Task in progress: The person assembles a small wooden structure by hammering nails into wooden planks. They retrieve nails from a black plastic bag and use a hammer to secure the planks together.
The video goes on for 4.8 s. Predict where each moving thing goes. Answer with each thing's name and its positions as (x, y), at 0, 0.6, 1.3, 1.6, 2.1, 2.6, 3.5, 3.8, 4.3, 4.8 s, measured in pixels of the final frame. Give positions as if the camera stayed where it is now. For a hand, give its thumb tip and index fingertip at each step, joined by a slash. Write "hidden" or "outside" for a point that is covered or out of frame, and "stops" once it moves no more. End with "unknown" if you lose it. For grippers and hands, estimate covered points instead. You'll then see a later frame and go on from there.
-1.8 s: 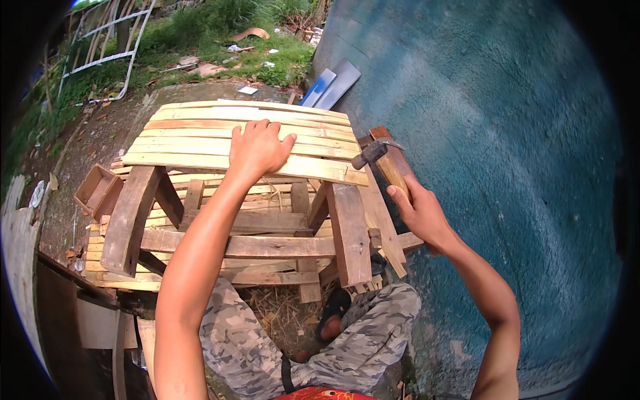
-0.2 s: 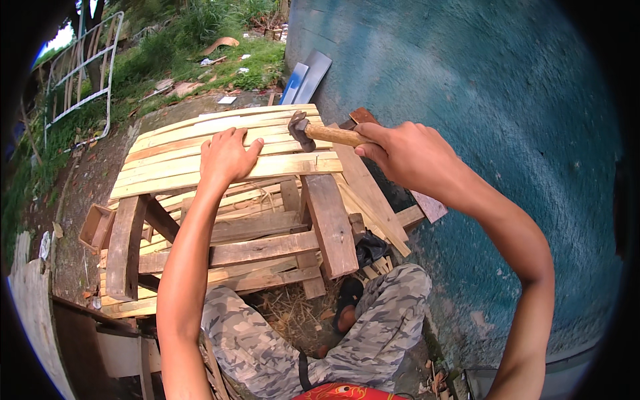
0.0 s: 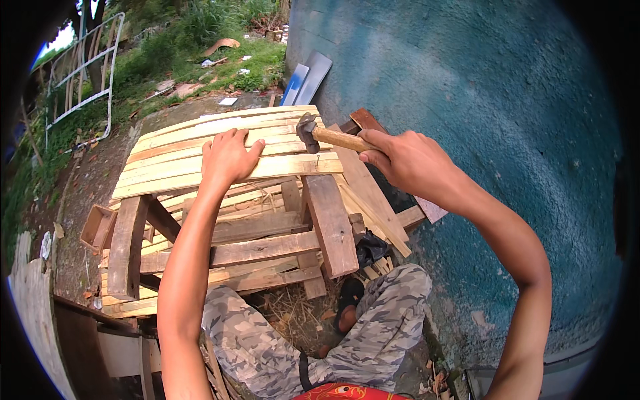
claw hammer with wooden handle: (340, 139) (376, 165) (421, 76) (369, 149) (421, 60) (360, 163) (362, 158) (464, 81) (359, 158) (368, 161)
right hand: (366, 153)/(370, 140) (404, 202)/(401, 178) (424, 140)/(417, 135) (401, 178)/(406, 174) (427, 130)/(414, 131) (388, 188)/(394, 187) (386, 185)/(398, 194) (426, 131)/(417, 145) (383, 183)/(397, 199) (388, 193)/(402, 208)

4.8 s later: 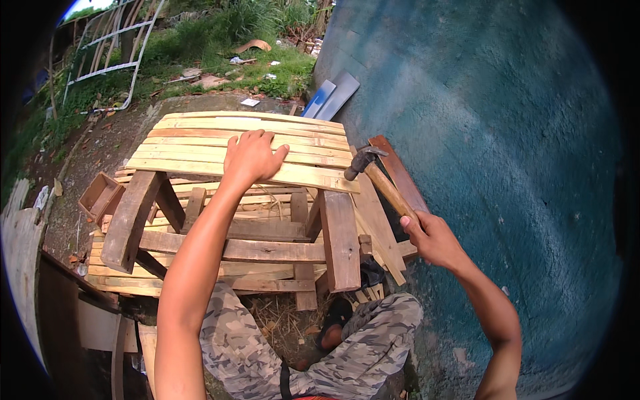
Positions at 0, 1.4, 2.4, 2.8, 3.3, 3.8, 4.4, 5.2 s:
claw hammer with wooden handle: (385, 187) (383, 186) (376, 181) (388, 231) (349, 268) (341, 265) (348, 268) (349, 276)
left hand: (285, 147)/(268, 136) (284, 147)/(266, 134) (280, 149)/(263, 137) (280, 148)/(263, 138) (288, 192)/(277, 159) (316, 207)/(305, 172) (141, 148)/(133, 159) (145, 136)/(137, 146)
right hand: (400, 221)/(409, 237) (405, 203)/(412, 222) (403, 202)/(401, 207) (393, 257)/(391, 275) (346, 287)/(346, 297) (336, 279)/(335, 287) (343, 282)/(343, 290) (341, 282)/(343, 290)

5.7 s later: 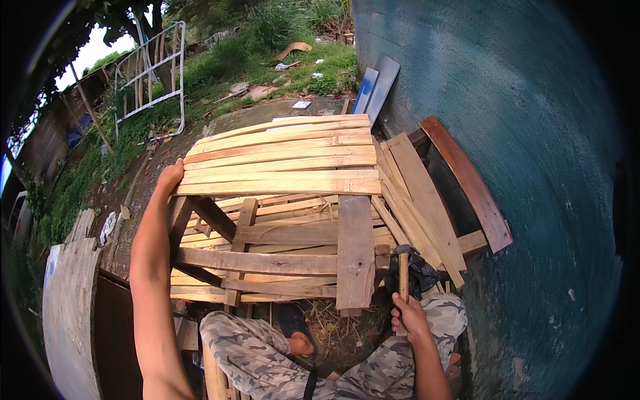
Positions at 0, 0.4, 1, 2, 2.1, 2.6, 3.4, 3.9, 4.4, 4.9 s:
claw hammer with wooden handle: (404, 277) (405, 280) (406, 299) (433, 268) (414, 269) (390, 267) (406, 272) stops
black plastic bag: (413, 272) (413, 272) (413, 272) (413, 272) (413, 272) (413, 272) (410, 278) (406, 277) (407, 263) (404, 249)
left hand: (180, 158)/(177, 171) (181, 158)/(174, 167) (228, 171)/(212, 159) (369, 343)/(368, 328) (368, 338)/(366, 323) (363, 339)/(361, 326) (375, 308)/(380, 308) (382, 299)/(393, 297) (389, 282)/(405, 274) (384, 251)/(402, 249)
right hand: (394, 294)/(397, 303) (390, 299)/(393, 309) (387, 298)/(392, 309) (408, 280)/(413, 287) (390, 281)/(395, 287) (369, 284)/(376, 272) (411, 310)/(409, 297) (410, 315)/(408, 311) (418, 283)/(415, 276) (415, 271)/(412, 265)

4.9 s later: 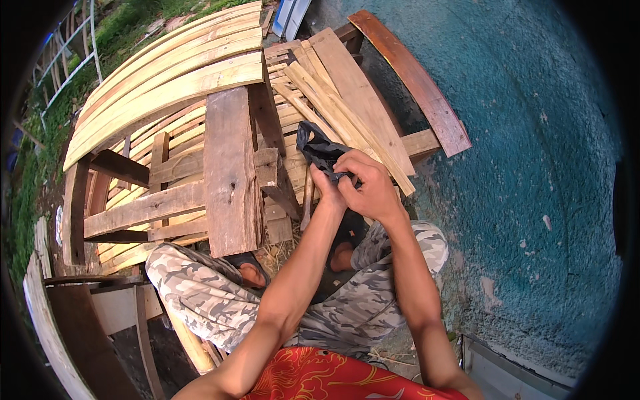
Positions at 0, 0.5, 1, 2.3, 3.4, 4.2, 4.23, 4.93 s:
black plastic bag: (324, 152) (339, 162) (350, 168) (335, 164) (329, 163) (335, 163) (334, 163) (326, 166)
left hand: (313, 158)/(334, 153) (317, 162)/(329, 165) (338, 155)/(335, 150) (310, 193)/(314, 192) (333, 177)/(326, 170) (303, 158)/(309, 157) stops
right hand: (347, 179)/(342, 172) (355, 206)/(353, 201) (354, 188)/(379, 144) (339, 157)/(338, 147) (352, 175)/(348, 170) (337, 168)/(332, 161) (340, 171)/(335, 164) (344, 182)/(340, 176)

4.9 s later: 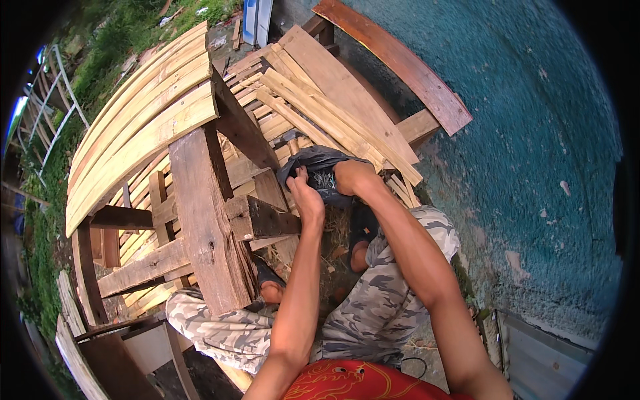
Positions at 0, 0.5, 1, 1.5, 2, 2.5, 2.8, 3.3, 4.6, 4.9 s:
black plastic bag: (322, 174) (318, 176) (317, 179) (317, 180) (320, 181) (321, 185) (333, 205) stops
pale bamboo slat: (350, 122) (350, 122) (350, 122) (350, 122) (350, 122) (350, 122) (333, 114) (328, 106) (129, 182) (135, 175)
small metal nails: hidden hidden hidden hidden hidden hidden (331, 206) (284, 276) hidden hidden
left hand: (294, 173)/(299, 166) (311, 190)/(301, 183) (330, 206)/(312, 206) (326, 203)/(311, 203) (322, 194)/(319, 190) (327, 188)/(319, 182) (333, 204)/(334, 197) (288, 275)/(286, 274) (68, 250)/(72, 249) (73, 222)/(74, 223)
right hand: (346, 185)/(341, 178) (344, 184)/(340, 180) (333, 181)/(336, 181) (331, 181)/(335, 179) (333, 180)/(336, 180) (334, 176)/(336, 175) (387, 149)/(389, 141) (392, 161)/(397, 152) (196, 162)/(202, 123) (200, 149)/(199, 98)

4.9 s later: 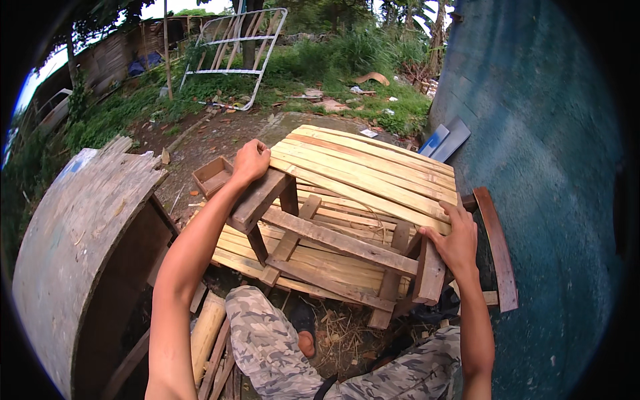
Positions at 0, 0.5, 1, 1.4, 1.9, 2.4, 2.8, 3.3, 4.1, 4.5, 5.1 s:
left hand: (268, 151)/(261, 151) (258, 153)/(252, 154) (252, 151)/(249, 154) (250, 147)/(250, 149) (253, 148)/(252, 151) (254, 149)/(253, 151) (249, 148)/(249, 150) stops
right hand: (427, 229)/(445, 210) (452, 242)/(457, 233) (448, 240)/(451, 228) (451, 241)/(453, 230) (454, 242)/(455, 230) (452, 242)/(454, 230) (449, 243)/(452, 232) (448, 242)/(451, 230) (447, 244)/(450, 231) (445, 243)/(450, 230) (447, 239)/(448, 228)

